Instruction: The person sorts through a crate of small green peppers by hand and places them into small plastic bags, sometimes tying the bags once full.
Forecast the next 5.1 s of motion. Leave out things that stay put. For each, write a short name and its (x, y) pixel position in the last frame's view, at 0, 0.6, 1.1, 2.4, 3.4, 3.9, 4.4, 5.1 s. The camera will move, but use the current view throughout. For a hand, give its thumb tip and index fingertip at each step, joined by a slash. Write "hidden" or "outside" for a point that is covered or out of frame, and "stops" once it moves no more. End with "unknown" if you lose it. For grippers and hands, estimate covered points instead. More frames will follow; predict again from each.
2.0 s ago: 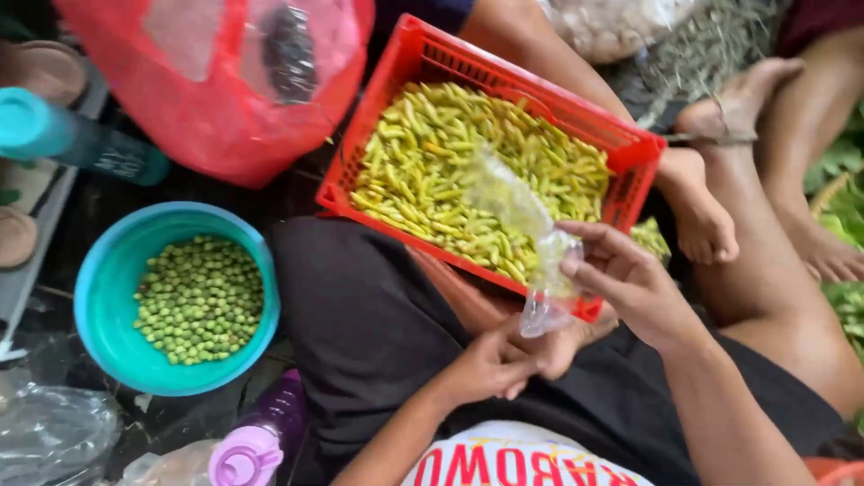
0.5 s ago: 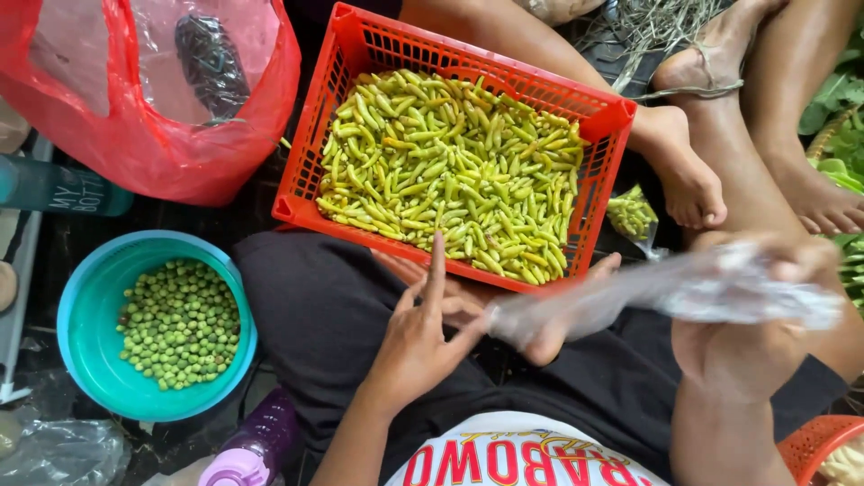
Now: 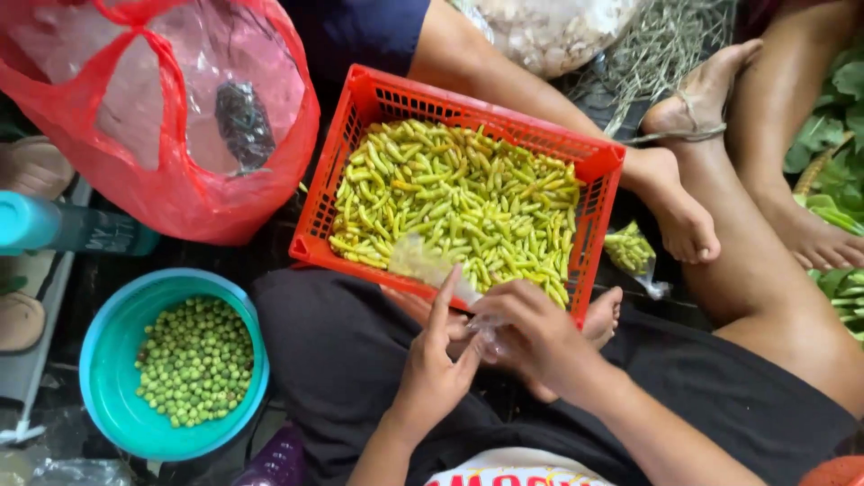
small clear plastic bag: (445, 283) (451, 299) (469, 323) (456, 248) (426, 227) (436, 223) (438, 221) (447, 225)
left hand: (488, 336)/(449, 269) (450, 320)/(394, 263) (461, 348)/(435, 272) (468, 272)/(434, 214) (474, 261)/(435, 206) (481, 263)/(433, 206) (487, 264)/(435, 202) (497, 269)/(436, 210)
right hand: (486, 335)/(477, 313) (497, 336)/(478, 291) (498, 333)/(499, 331) (495, 266)/(481, 238) (492, 245)/(477, 246) (518, 268)/(491, 240) (519, 281)/(497, 255) (535, 275)/(516, 271)

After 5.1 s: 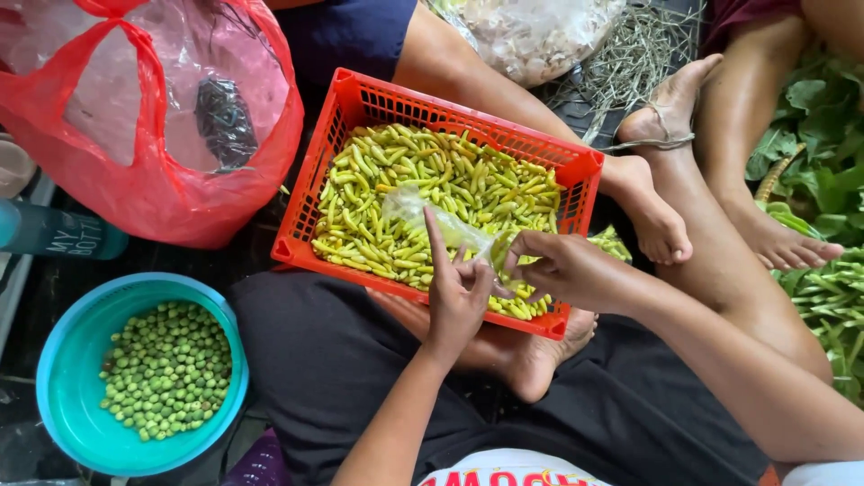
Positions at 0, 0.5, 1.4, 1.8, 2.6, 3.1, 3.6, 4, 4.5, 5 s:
small clear plastic bag: (439, 225) (443, 227) (450, 239) (412, 250) (413, 250) (407, 249) (425, 245) (430, 238) (430, 235) (436, 242)
handful of green peppers: hidden hidden hidden hidden (545, 270) (509, 258) (523, 250) (507, 251) (503, 245) hidden
left hand: (488, 270)/(428, 211) (480, 274)/(420, 215) (464, 271)/(391, 211) (446, 267)/(386, 213) (469, 272)/(413, 213) (476, 266)/(421, 207) (490, 266)/(431, 204) (480, 261)/(413, 204) (470, 260)/(396, 205) (449, 255)/(377, 204)
right hand: (526, 276)/(507, 271) (510, 273)/(502, 250) (491, 260)/(460, 254) (473, 259)/(470, 212) (523, 256)/(517, 252) (491, 242)/(484, 253) (504, 265)/(501, 249) (527, 264)/(485, 227) (491, 265)/(490, 247) (497, 244)/(496, 222)

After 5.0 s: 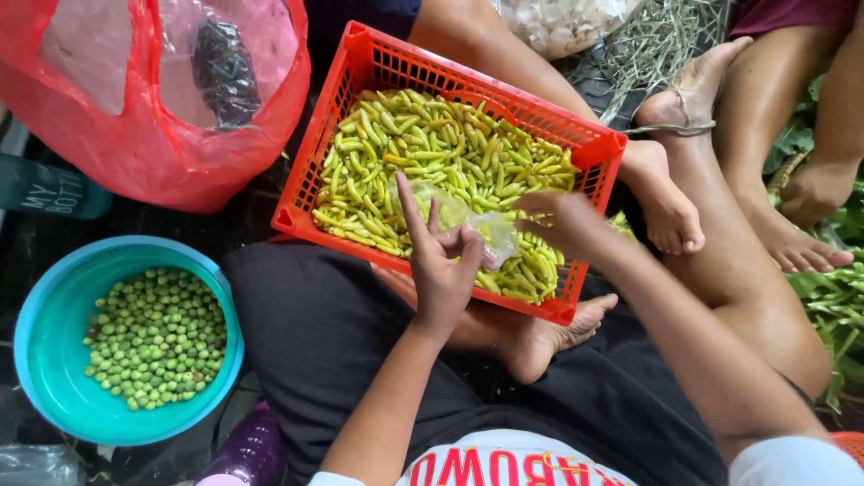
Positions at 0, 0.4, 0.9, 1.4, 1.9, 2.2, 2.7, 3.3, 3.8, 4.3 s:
small clear plastic bag: (456, 220) (457, 225) (446, 225) (427, 219) (448, 219) (447, 220) (452, 228) (449, 228) (444, 223) (447, 220)
handful of green peppers: hidden hidden (558, 235) (518, 240) (516, 246) (507, 251) hidden hidden hidden hidden
handful of green peppers: hidden hidden hidden hidden hidden hidden hidden (557, 240) (512, 233) (507, 244)
left hand: (469, 235)/(396, 175) (467, 238)/(401, 178) (481, 244)/(422, 178) (491, 243)/(430, 175) (485, 236)/(419, 172) (485, 234)/(415, 167) (469, 235)/(402, 173) (481, 239)/(422, 170) stops
right hand: (514, 226)/(512, 203) (491, 278)/(492, 241) (548, 252)/(542, 226) (501, 248)/(490, 233) (529, 257)/(514, 243) (527, 248)/(498, 243) (502, 290)/(516, 260) (544, 247)/(535, 227) (506, 245)/(486, 217) (518, 268)/(477, 199)

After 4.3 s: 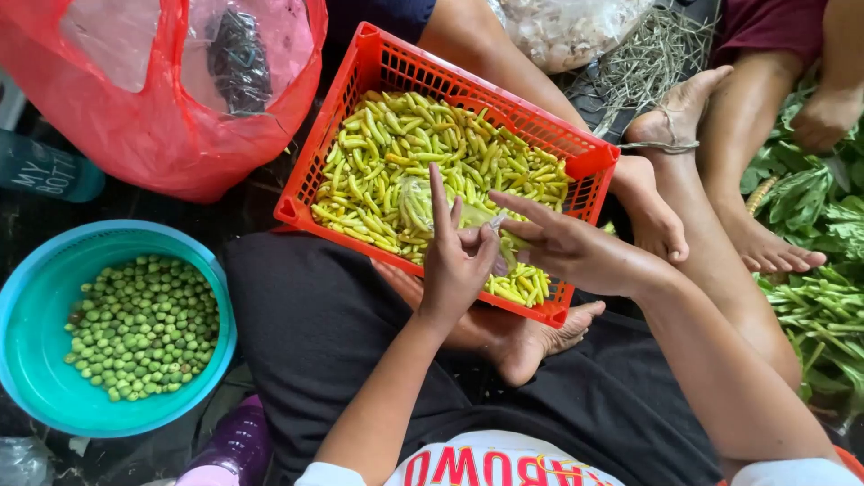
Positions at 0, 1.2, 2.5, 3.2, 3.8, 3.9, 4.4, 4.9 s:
small clear plastic bag: (452, 216) (451, 225) (494, 230) (538, 252) (531, 270) (567, 306) (562, 297) (540, 362)
left hand: (485, 235)/(429, 172) (486, 241)/(429, 176) (502, 219)/(433, 146) (488, 214)/(416, 138) (545, 305)/(507, 309) (542, 302)/(507, 318) (528, 328)/(540, 315) (545, 381)/(535, 372)
right hand: (520, 264)/(483, 195) (542, 245)/(537, 224) (538, 237)/(507, 220) (574, 237)/(565, 234) (568, 292)/(553, 268) (584, 270)/(570, 244) (551, 382)/(528, 320) (620, 369)/(626, 409)

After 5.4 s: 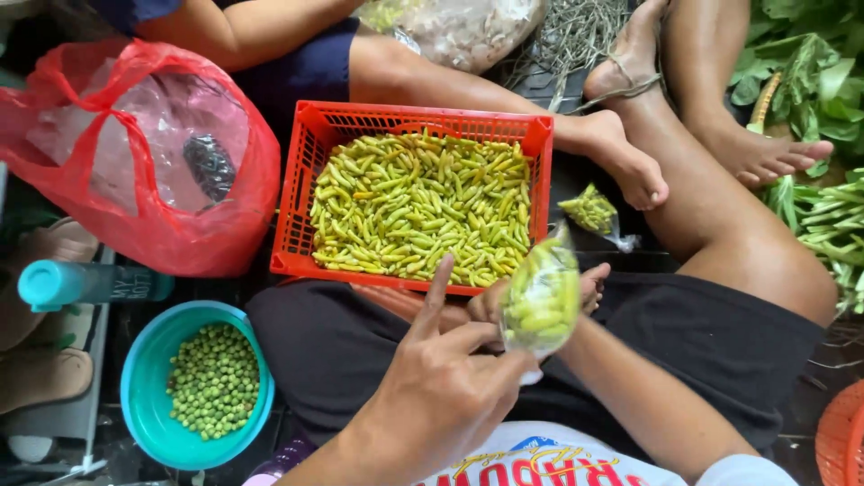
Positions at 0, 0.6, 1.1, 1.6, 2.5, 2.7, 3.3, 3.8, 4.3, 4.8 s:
small clear plastic bag: (540, 300) (527, 326) (507, 293) (495, 288) (512, 283) (516, 290) (512, 293) (513, 311) (509, 302) (516, 304)
left hand: (516, 361)/(535, 365) (508, 353)/(530, 358) (504, 320)/(520, 316) (506, 307)/(515, 299) (512, 305)/(507, 281) (509, 310)/(519, 299) (506, 314)/(512, 300) (513, 328)/(514, 334) (515, 318)/(509, 329) (521, 318)/(520, 329)
right hand: (503, 287)/(501, 304) (517, 319)/(506, 335) (538, 324)/(523, 315) (516, 325)/(522, 302) (526, 315)/(545, 314) (534, 316)/(544, 310) (524, 294)/(522, 288) (531, 317)/(518, 307) (528, 322)/(527, 309) (539, 320)/(534, 312)

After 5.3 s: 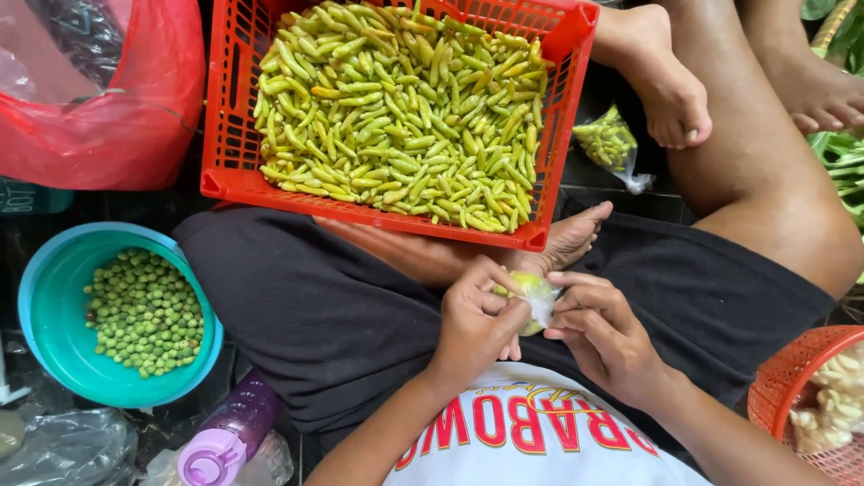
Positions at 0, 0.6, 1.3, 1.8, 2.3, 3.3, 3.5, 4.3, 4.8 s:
small clear plastic bag: (528, 298) (536, 291) (627, 204) (576, 185) hidden hidden hidden hidden hidden
small clear plastic bag: hidden hidden hidden hidden hidden hidden outside (211, 16) (164, 16)
left hand: (525, 304)/(511, 297) (533, 318)/(535, 284) (544, 339)/(568, 280) (485, 319)/(504, 300) (455, 303)/(470, 278) (471, 303)/(485, 288) (477, 299)/(490, 289) (477, 299)/(488, 289) (464, 303)/(479, 293)
right hand: (552, 329)/(552, 327) (572, 322)/(565, 320) (694, 191)/(687, 201) (614, 91)/(618, 78) (13, 26)/outside (212, 9)/outside (233, 43)/outside (214, 69)/(186, 13) (204, 28)/(209, 10)

